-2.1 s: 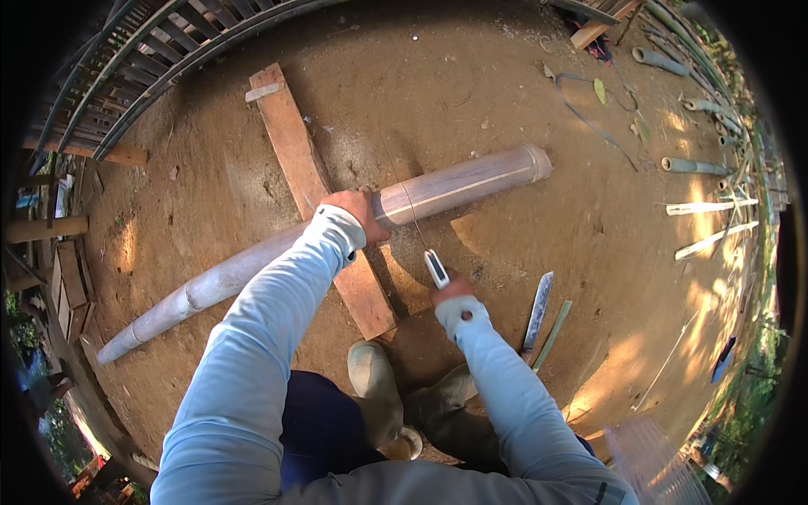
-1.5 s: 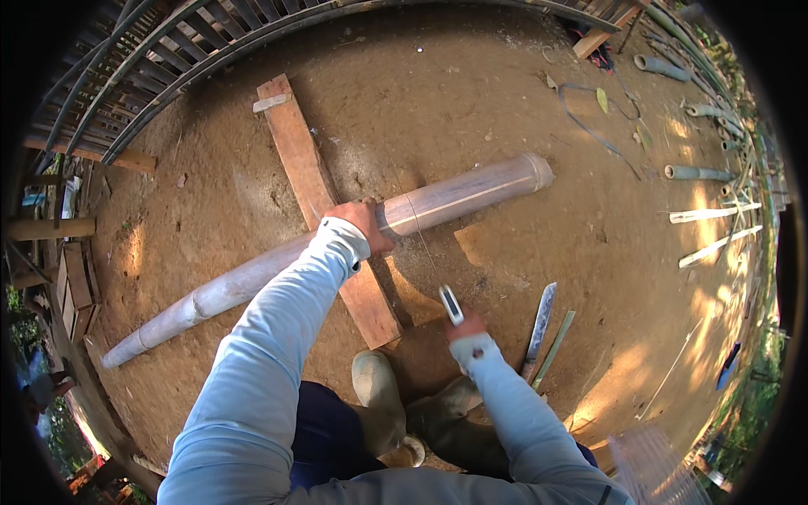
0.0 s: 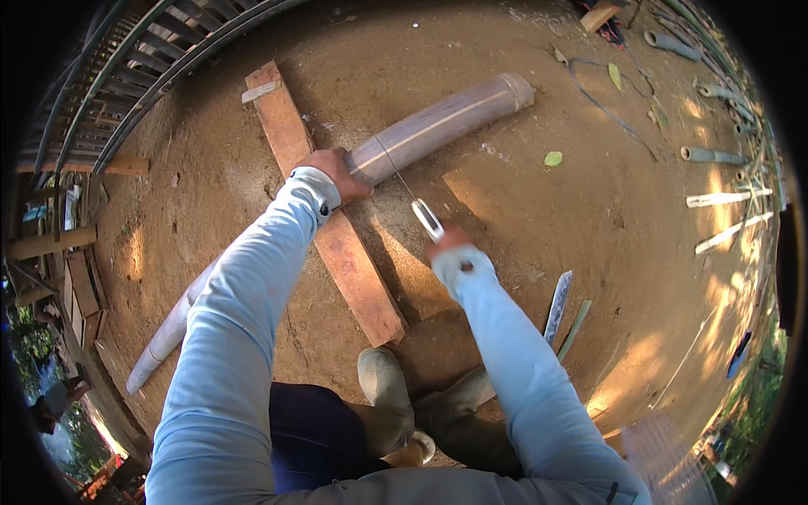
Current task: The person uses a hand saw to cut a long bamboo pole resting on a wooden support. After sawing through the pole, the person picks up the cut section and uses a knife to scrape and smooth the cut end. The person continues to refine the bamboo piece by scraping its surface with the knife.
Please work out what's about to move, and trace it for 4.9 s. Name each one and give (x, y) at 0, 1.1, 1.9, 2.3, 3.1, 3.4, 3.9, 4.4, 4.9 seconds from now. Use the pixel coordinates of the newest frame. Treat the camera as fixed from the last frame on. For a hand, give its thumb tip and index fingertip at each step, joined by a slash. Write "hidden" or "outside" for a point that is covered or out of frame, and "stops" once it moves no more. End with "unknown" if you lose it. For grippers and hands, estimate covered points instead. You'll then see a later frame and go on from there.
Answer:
long bamboo pole: (331, 192) (346, 187) (353, 178) (347, 181) (284, 218) (278, 222) stops
white-handled hand saw: (419, 206) (418, 214) (406, 188) (429, 227) (464, 278) (407, 195) (419, 208) (467, 284) (449, 248)
left hand: (364, 190)/(340, 163) (370, 199)/(345, 168) (369, 193)/(343, 164) (367, 199)/(343, 167) (363, 198)/(343, 163) (365, 201)/(344, 161) stops
right hand: (435, 245)/(438, 235) (434, 258)/(437, 247) (424, 226)/(426, 220) (443, 263)/(445, 253) (467, 299)/(469, 285) (427, 240)/(433, 227) (437, 251)/(439, 240) (464, 293)/(464, 281) (456, 273)/(456, 264)

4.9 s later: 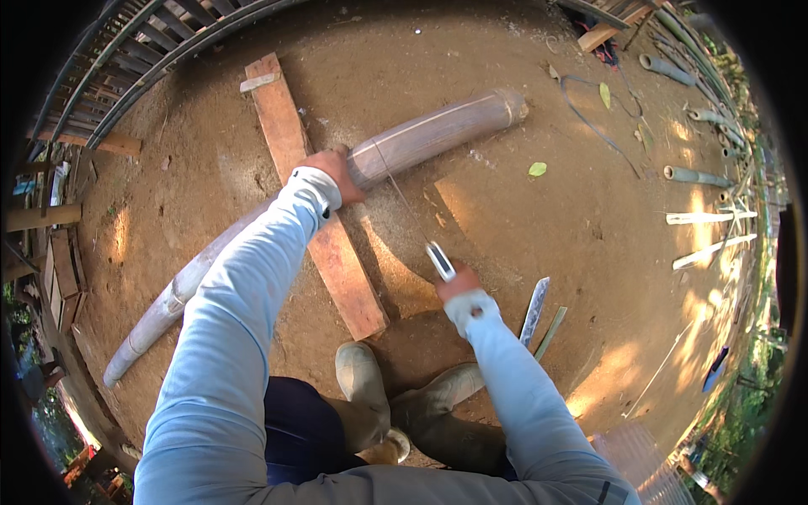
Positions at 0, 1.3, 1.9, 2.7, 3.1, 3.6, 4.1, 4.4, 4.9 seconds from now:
long bamboo pole: (268, 212) (274, 214) (268, 219) (349, 182) (341, 166) (353, 182) (358, 177) (360, 172) (362, 189)
white-handled hand saw: (432, 247) (403, 196) (421, 234) (413, 235) (446, 270) (413, 220) (408, 212) (410, 204) (419, 233)
left hand: (358, 198)/(339, 158) (359, 199)/(341, 155) (359, 205)/(342, 161) (359, 205)/(340, 157) (351, 187)/(326, 145) (364, 204)/(335, 158) (365, 202)/(340, 156) (364, 202)/(337, 153) (368, 212)/(347, 165)
right hand: (437, 272)/(438, 263) (421, 246)/(424, 238) (432, 265)/(431, 255) (429, 272)/(429, 261) (459, 304)/(461, 296) (435, 266)/(436, 257) (431, 255)/(433, 246) (430, 249)/(429, 241) (432, 270)/(436, 261)

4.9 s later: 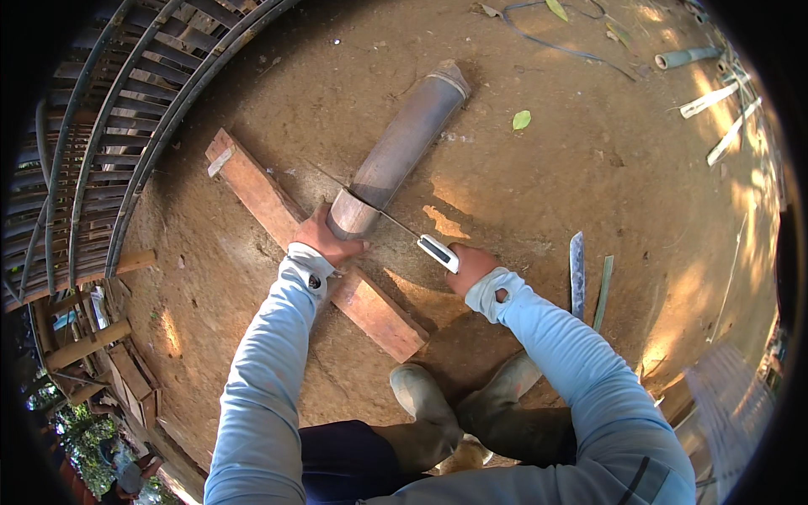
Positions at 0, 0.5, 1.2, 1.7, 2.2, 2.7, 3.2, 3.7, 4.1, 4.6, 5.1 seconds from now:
long bamboo pole: (347, 222) (341, 219) (326, 210) (318, 211) (248, 325) (248, 334) (247, 337) (246, 342) (251, 339) (260, 342) (267, 347)
white-handled hand saw: (423, 240) (421, 245) (393, 221) (399, 277) (344, 277) (330, 273) (290, 272) (285, 268) (282, 278) (265, 302) (221, 288)
left hand: (360, 243)/(325, 205) (358, 239)/(317, 202) (341, 228)/(304, 200) (330, 222)/(295, 191) (325, 227)/(288, 196) (322, 227)/(289, 199) (323, 225)/(292, 202) (325, 226)/(295, 199) (328, 227)/(299, 201) (334, 230)/(303, 211) (336, 230)/(306, 210)
right hand: (449, 272)/(451, 260) (443, 271)/(447, 260) (402, 244)/(408, 233) (422, 281)/(429, 260) (418, 266)/(426, 249) (431, 254)/(434, 239) (419, 244)/(420, 232) (421, 238)/(420, 228) (424, 241)/(426, 226) (418, 261)/(425, 237) (380, 220)/(389, 200)

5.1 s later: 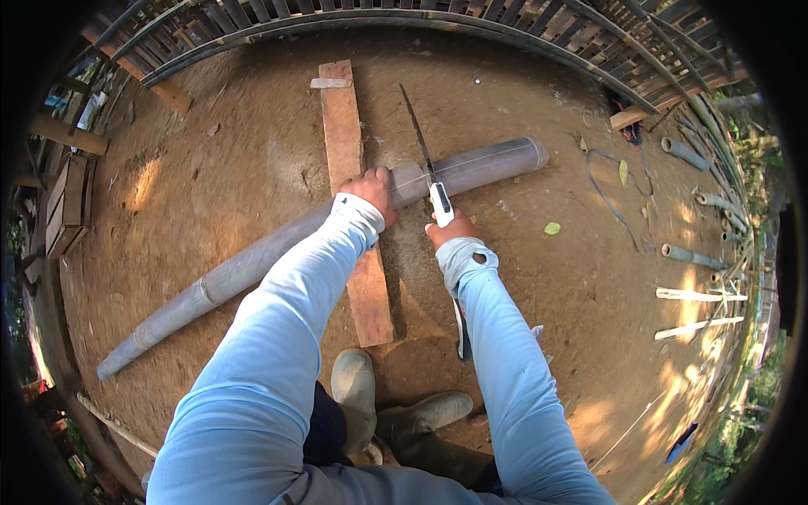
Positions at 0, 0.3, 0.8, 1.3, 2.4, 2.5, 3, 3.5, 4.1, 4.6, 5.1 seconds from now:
long bamboo pole: (255, 261) (252, 264) (250, 263) (277, 255) (292, 263) (293, 264) (299, 264) (283, 267) (286, 391) stops
short bamboo section: hidden hidden (492, 193) (492, 193) (492, 193) (495, 198) (566, 215) (504, 248) (461, 328) (404, 337) (661, 194)
white-handled hand saw: (437, 188) (424, 188) (460, 297) (548, 303) (582, 336) stops
left hand: (389, 210)/(379, 179) (387, 211)/(377, 178) (389, 207)/(375, 176) (392, 222)/(388, 177) (305, 281)/(294, 232) (306, 281)/(295, 235) (308, 281)/(297, 235) (284, 286)/(267, 237) (360, 409)/(358, 329) (402, 439)/(409, 375) (433, 420)/(430, 354)
right hand: (429, 228)/(441, 219) (426, 229)/(438, 218) (462, 321)/(468, 311) (520, 322)/(531, 309) (487, 240)/(477, 215) (483, 225)/(469, 202) (561, 226)/(611, 211) (519, 279)/(566, 267) (553, 374)/(522, 347) (424, 390)/(403, 378) (726, 314)/(722, 332)

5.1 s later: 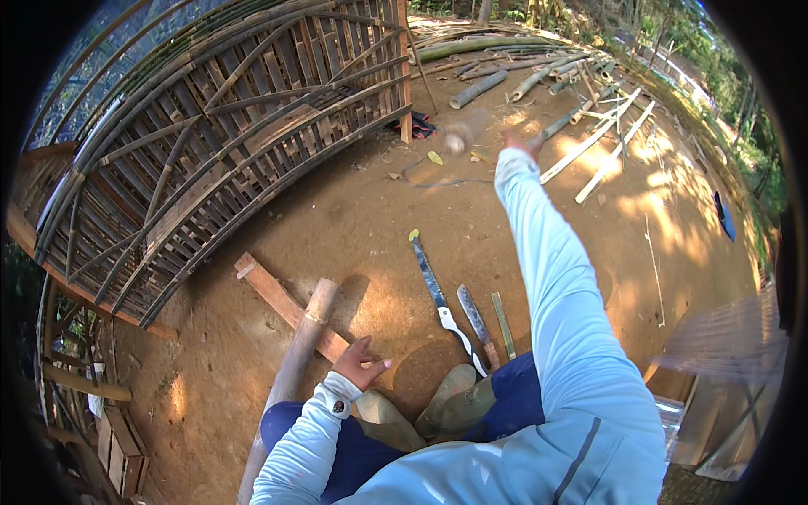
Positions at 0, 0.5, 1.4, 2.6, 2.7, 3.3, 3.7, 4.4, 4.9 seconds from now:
long bamboo pole: (287, 379) (287, 379) (287, 379) (287, 379) (287, 379) (287, 379) (287, 379) (246, 454) (262, 434)
short bamboo section: (456, 139) (471, 110) stops
white-handled hand saw: (443, 309) (443, 309) (438, 309) (546, 358) (542, 357) (561, 325) stops
wooden-handled knife: (477, 323) (477, 323) (477, 323) (477, 323) (477, 323) (477, 323) (477, 323) (449, 311) (413, 292)
left hand: (389, 363)/(366, 339) (395, 390)/(378, 362) (348, 418)/(331, 400) (352, 425)/(330, 408) (349, 428)/(327, 410) (212, 423)/(201, 411) (260, 460)/(261, 466) (268, 444)/(279, 469) (259, 461)/(276, 461)
right hand: (501, 134)/(529, 138) (470, 344)/(466, 318) (463, 360)/(469, 349) (536, 392)/(546, 394) (524, 377)/(536, 375) (486, 352)/(496, 340) (491, 345)/(498, 335) (510, 311)/(515, 304) (500, 282)/(499, 275)

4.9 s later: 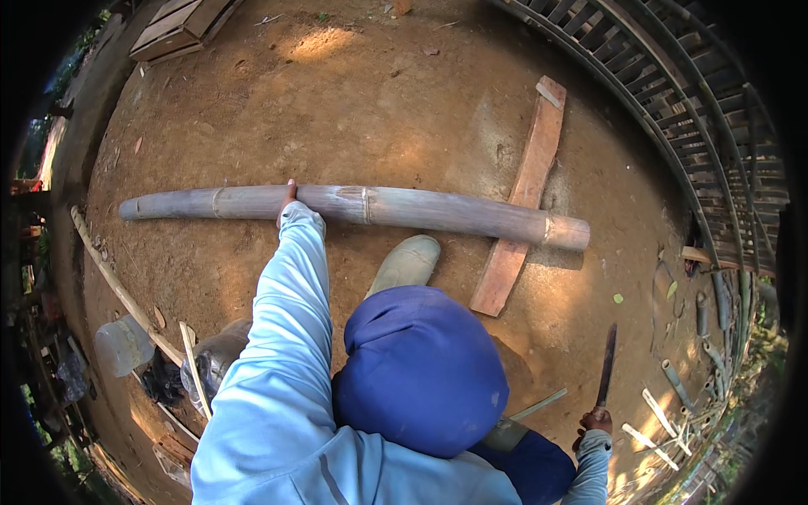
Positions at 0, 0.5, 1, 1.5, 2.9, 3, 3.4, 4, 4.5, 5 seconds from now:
long bamboo pole: (353, 205) (358, 208) (326, 205) (335, 143) (670, 184) (674, 195) (673, 264) (677, 276) (658, 289) (600, 262)
wooden-handled knife: (605, 376) (579, 285) (577, 293) (621, 309) (611, 379) (609, 378) (599, 376) (587, 363) (554, 318) (536, 299)
left hand: (291, 181)/(300, 197) (283, 188)/(293, 197) (280, 190)/(279, 206) (168, 132)/(198, 111) unknown
right hand: (587, 414)/(593, 410) (560, 329)/(575, 321) (554, 334)/(568, 322) (565, 330)/(584, 327) (555, 365)/(561, 368) (555, 364)/(561, 367) (548, 366)/(549, 367) (534, 362)/(539, 358) (506, 324)/(514, 324) (504, 310)/(513, 306)

